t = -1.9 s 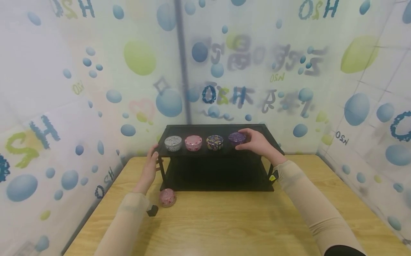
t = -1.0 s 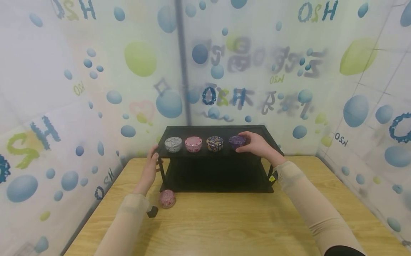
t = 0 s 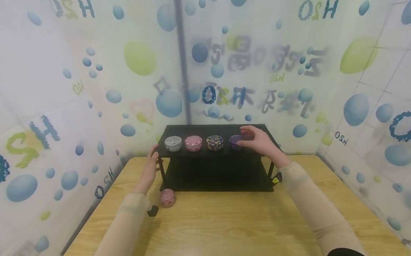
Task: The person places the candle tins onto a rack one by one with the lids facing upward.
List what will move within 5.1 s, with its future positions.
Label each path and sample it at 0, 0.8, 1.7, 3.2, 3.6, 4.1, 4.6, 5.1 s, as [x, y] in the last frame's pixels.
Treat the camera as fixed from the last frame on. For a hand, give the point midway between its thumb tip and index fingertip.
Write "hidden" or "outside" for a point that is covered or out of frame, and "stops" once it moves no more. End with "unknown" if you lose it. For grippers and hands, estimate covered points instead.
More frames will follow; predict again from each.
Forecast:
right hand: [235, 136] [210, 166] [187, 186] [173, 195] [170, 196] [168, 196] [165, 197] [162, 198]

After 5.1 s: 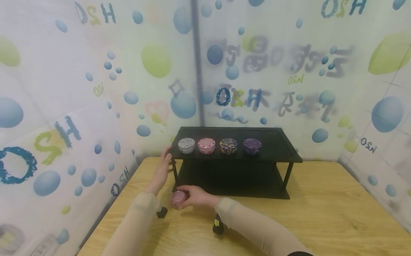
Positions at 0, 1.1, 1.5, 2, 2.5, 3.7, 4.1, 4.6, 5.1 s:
pink floral candle tin: [179, 199] [181, 199] [181, 198] [183, 197] [184, 196] [186, 192] stops
right hand: [174, 199] [175, 199] [177, 197] [179, 196] [180, 196] [182, 191] stops

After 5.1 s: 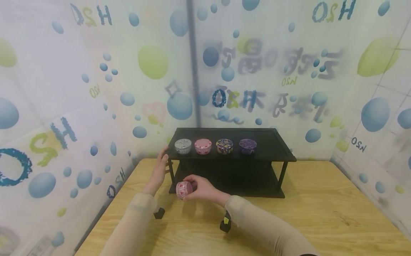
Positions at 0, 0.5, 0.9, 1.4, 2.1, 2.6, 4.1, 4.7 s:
pink floral candle tin: [184, 190] [185, 190] [186, 189] [188, 188] [189, 187] [191, 187] [194, 185] [195, 184]
right hand: [180, 191] [181, 190] [181, 189] [182, 189] [184, 188] [185, 189] [189, 186] [191, 185]

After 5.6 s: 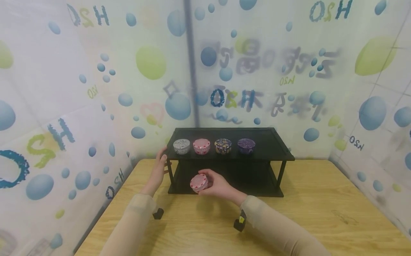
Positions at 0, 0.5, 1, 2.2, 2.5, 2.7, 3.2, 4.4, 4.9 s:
pink floral candle tin: [199, 183] [202, 183] [203, 183] [210, 181] [211, 181] [213, 181] [215, 179] [226, 174] [229, 175]
right hand: [195, 184] [196, 184] [199, 184] [204, 182] [206, 182] [208, 182] [210, 179] [221, 174] [224, 174]

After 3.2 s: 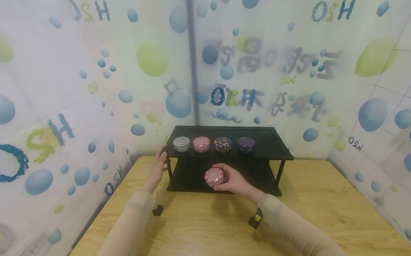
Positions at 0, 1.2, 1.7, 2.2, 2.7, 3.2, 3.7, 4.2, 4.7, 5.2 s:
pink floral candle tin: [215, 177] [225, 172] [228, 173] [229, 173] [231, 173] [233, 173] [234, 172] [237, 172] [239, 171] [241, 171]
right hand: [209, 178] [221, 172] [223, 173] [226, 173] [226, 173] [229, 173] [230, 173] [233, 172] [234, 171] [237, 171]

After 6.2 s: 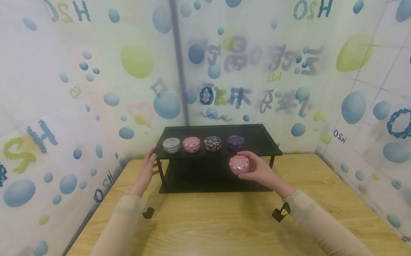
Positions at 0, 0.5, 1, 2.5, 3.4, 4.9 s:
pink floral candle tin: [239, 165] [240, 164] [243, 162] [250, 153] [257, 144] [261, 139]
right hand: [234, 165] [236, 164] [238, 162] [245, 153] [253, 144] [257, 138]

